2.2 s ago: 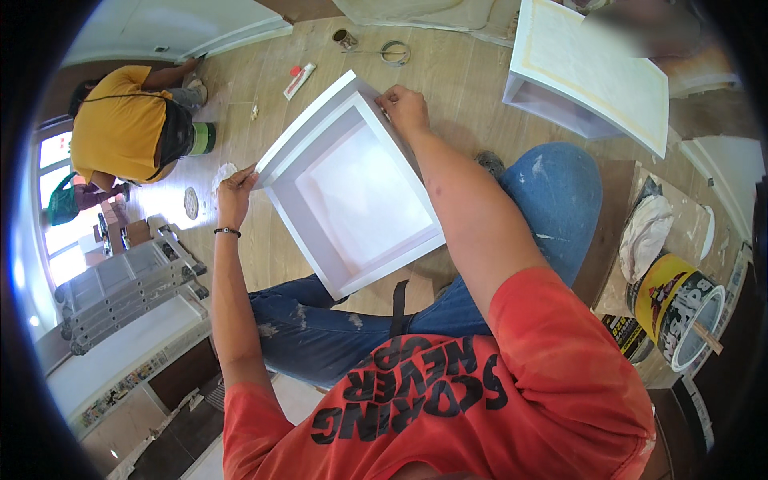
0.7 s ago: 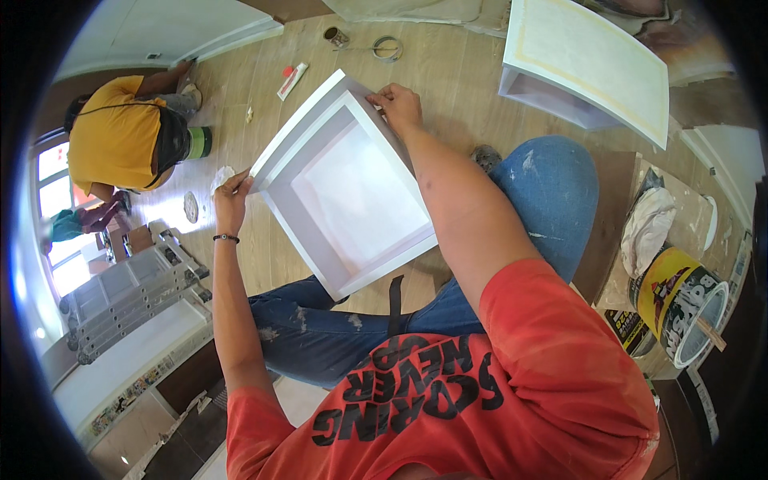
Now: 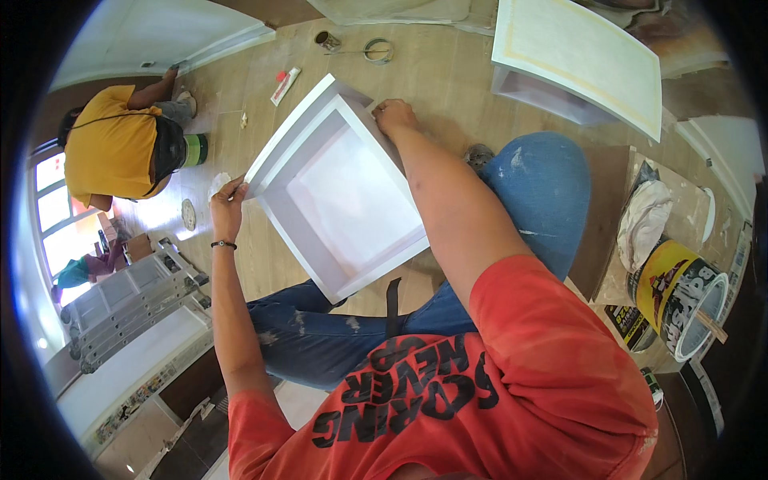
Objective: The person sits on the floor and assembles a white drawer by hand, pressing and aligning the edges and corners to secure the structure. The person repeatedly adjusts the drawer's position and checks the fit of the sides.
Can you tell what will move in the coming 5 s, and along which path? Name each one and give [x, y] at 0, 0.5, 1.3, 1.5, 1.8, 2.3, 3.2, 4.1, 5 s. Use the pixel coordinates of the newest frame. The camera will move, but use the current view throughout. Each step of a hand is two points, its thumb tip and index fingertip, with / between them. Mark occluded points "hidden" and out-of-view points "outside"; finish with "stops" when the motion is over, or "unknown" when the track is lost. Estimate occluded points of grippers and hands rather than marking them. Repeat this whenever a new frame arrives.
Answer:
right hand: [373, 112]/[379, 109] [367, 110]/[369, 108] [371, 104]/[369, 106] [374, 102]/[371, 104] [374, 100]/[375, 102] [357, 95]/[366, 91] [361, 102]/[360, 117] [218, 85]/[224, 92] [165, 474]/outside

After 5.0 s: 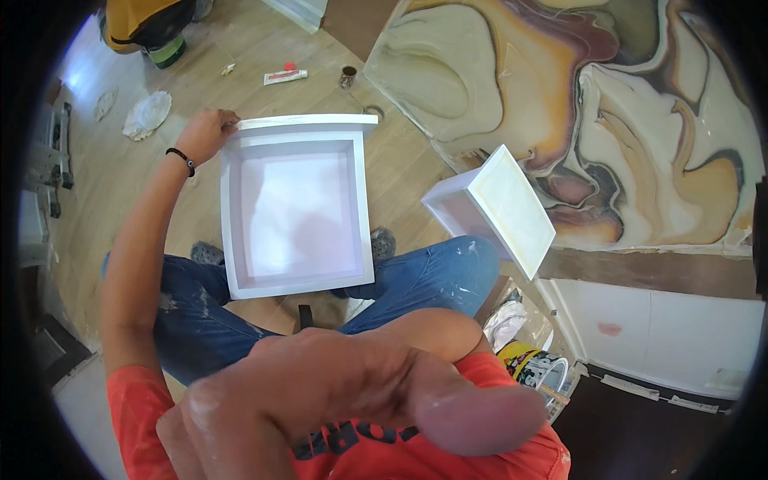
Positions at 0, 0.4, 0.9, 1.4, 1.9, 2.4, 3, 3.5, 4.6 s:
left hand: [230, 128]/[233, 123] [232, 124]/[236, 119] [233, 124]/[235, 120] [242, 128]/[239, 118] [237, 124]/[236, 117] [242, 126]/[239, 113] [243, 114]/[244, 106] [243, 123]/[243, 115] [243, 127]/[244, 113]
right hand: [475, 439]/outside [472, 463]/outside [437, 107]/[269, 153] [370, 120]/[381, 97] [358, 136]/[369, 107] stops

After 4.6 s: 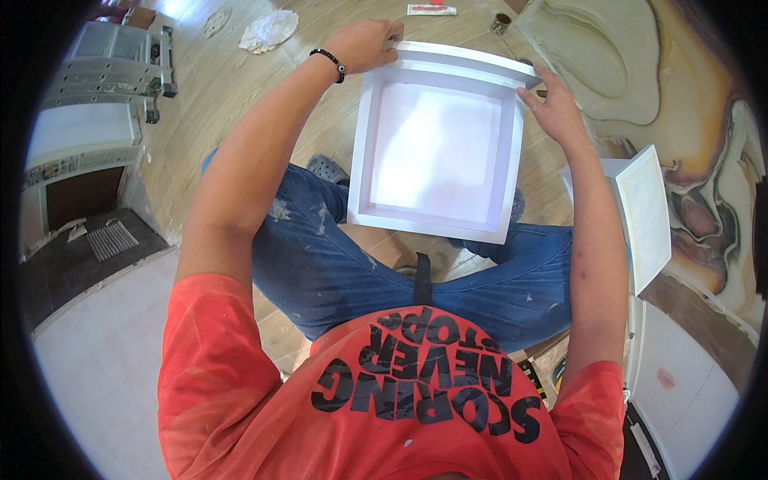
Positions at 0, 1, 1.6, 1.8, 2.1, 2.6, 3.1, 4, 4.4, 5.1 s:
right hand: [520, 89]/[536, 65] [518, 89]/[536, 64] [517, 90]/[535, 65] [518, 90]/[536, 64] [478, 94]/[482, 62] [396, 123]/[391, 97] [396, 181]/[395, 175] [420, 191]/[407, 180] [393, 210]/[379, 202] [388, 202]/[380, 199]

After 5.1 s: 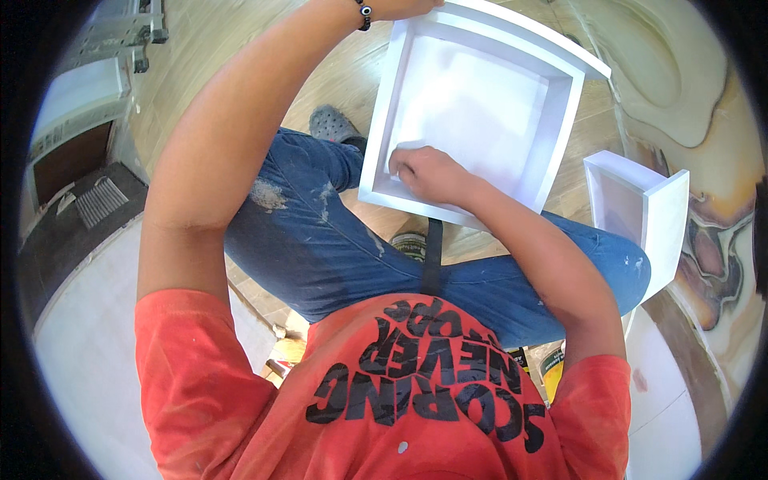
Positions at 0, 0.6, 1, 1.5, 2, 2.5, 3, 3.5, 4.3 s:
right hand: [402, 172]/[392, 167] [392, 185]/[397, 184] [392, 180]/[391, 182] [392, 187]/[392, 188] [394, 184]/[397, 186] [396, 187]/[402, 185] [387, 187]/[391, 189] [383, 185]/[386, 187] [397, 127]/[407, 149]

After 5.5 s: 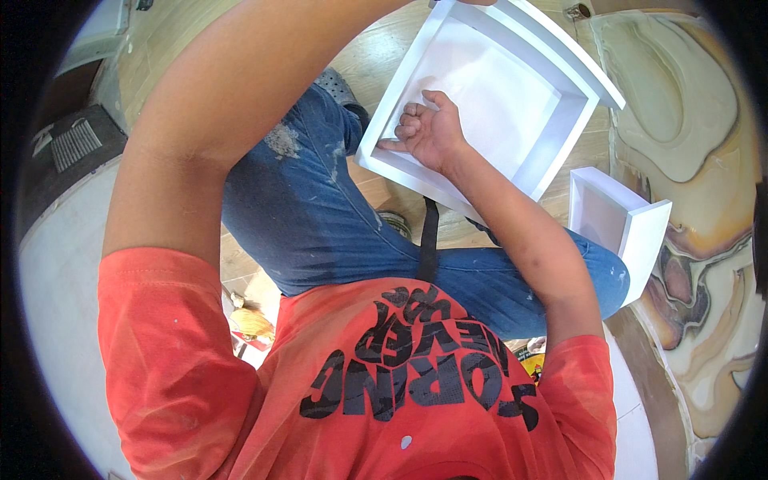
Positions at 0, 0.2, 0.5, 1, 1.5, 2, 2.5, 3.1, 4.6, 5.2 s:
right hand: [426, 90]/[410, 108] [429, 91]/[412, 108] [428, 94]/[410, 111] [426, 100]/[413, 115] [400, 126]/[406, 134] [395, 167]/[404, 171] [390, 167]/[399, 170] [388, 160]/[394, 163] [409, 143]/[394, 131] [436, 99]/[444, 93]

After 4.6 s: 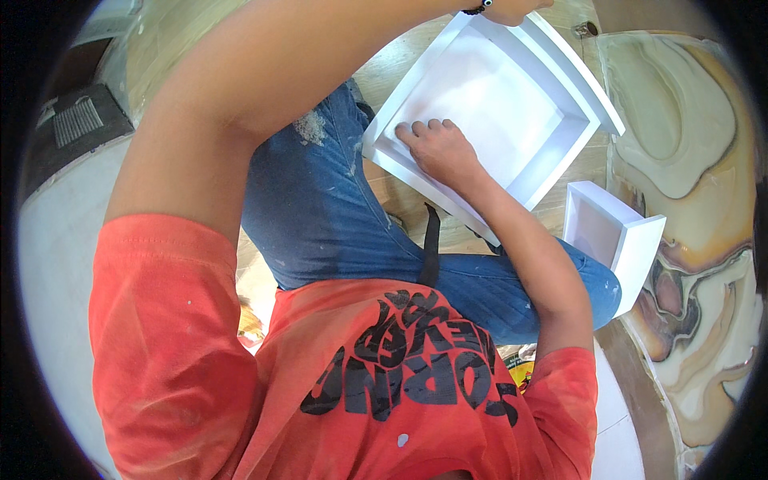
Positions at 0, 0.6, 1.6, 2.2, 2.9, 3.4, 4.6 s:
left hand: [513, 5]/[527, 4] [520, 10]/[531, 10] [405, 131]/[419, 104] [465, 93]/[462, 73] [487, 211]/[463, 199] [490, 191]/[467, 197] [460, 191]/[452, 175]
right hand: [416, 145]/[402, 132] [448, 103]/[456, 98] [603, 111]/[620, 106] [602, 102]/[616, 103] [592, 107]/[603, 107] [592, 105]/[597, 106] [592, 103]/[594, 98]

